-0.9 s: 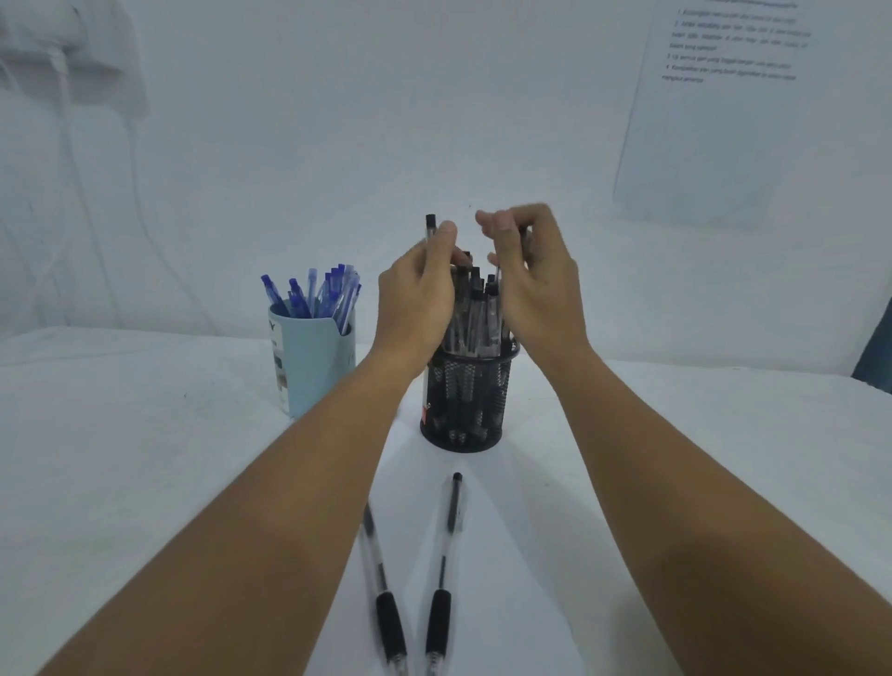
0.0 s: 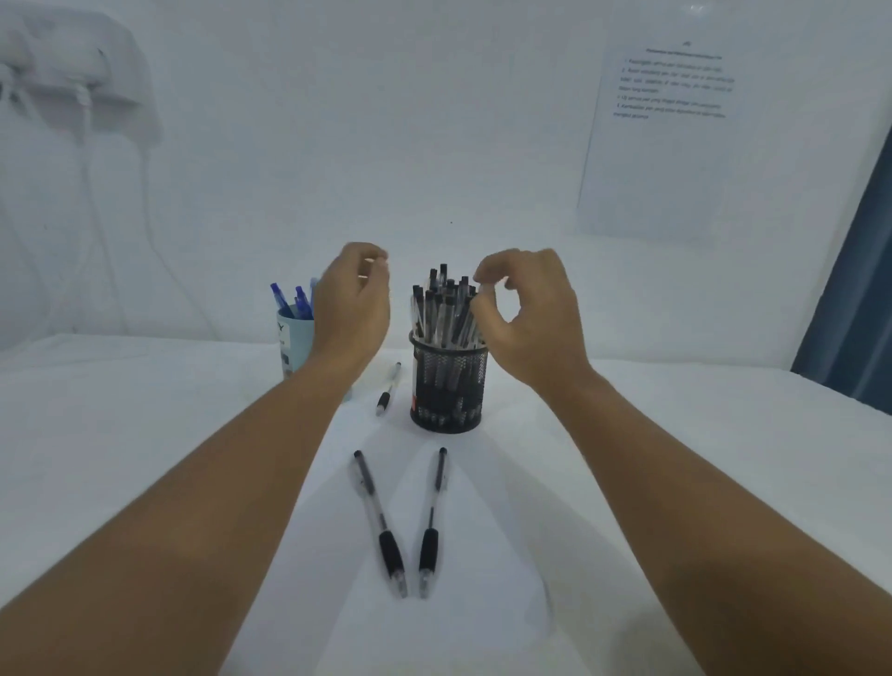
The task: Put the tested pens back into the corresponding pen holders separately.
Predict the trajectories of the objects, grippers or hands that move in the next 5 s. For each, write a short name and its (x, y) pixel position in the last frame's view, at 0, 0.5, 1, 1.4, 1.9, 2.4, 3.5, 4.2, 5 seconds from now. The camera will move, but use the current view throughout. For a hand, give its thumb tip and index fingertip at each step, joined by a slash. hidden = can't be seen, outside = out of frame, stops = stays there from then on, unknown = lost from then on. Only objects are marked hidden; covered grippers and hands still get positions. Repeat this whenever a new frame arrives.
black pen: (389, 387) (359, 408) (326, 430) (254, 417) (405, 264) (425, 283) hidden hidden hidden
pair of black pens: (408, 523) (408, 523) (399, 515) (438, 507) (486, 245) (474, 303) hidden hidden hidden
left hand: (379, 265)/(392, 260) (400, 385)/(387, 375) (324, 430)/(311, 427) (302, 409)/(303, 405) (424, 309)/(417, 295) (434, 311)/(432, 287) (474, 405)/(436, 349) stops
right hand: (487, 288)/(478, 278) (405, 482)/(436, 469) (382, 501)/(392, 492) (410, 495)/(409, 496) (490, 231)/(493, 207) (468, 307)/(466, 249) (421, 301)/(411, 239) (448, 267)/(448, 305) (424, 272)/(420, 287)

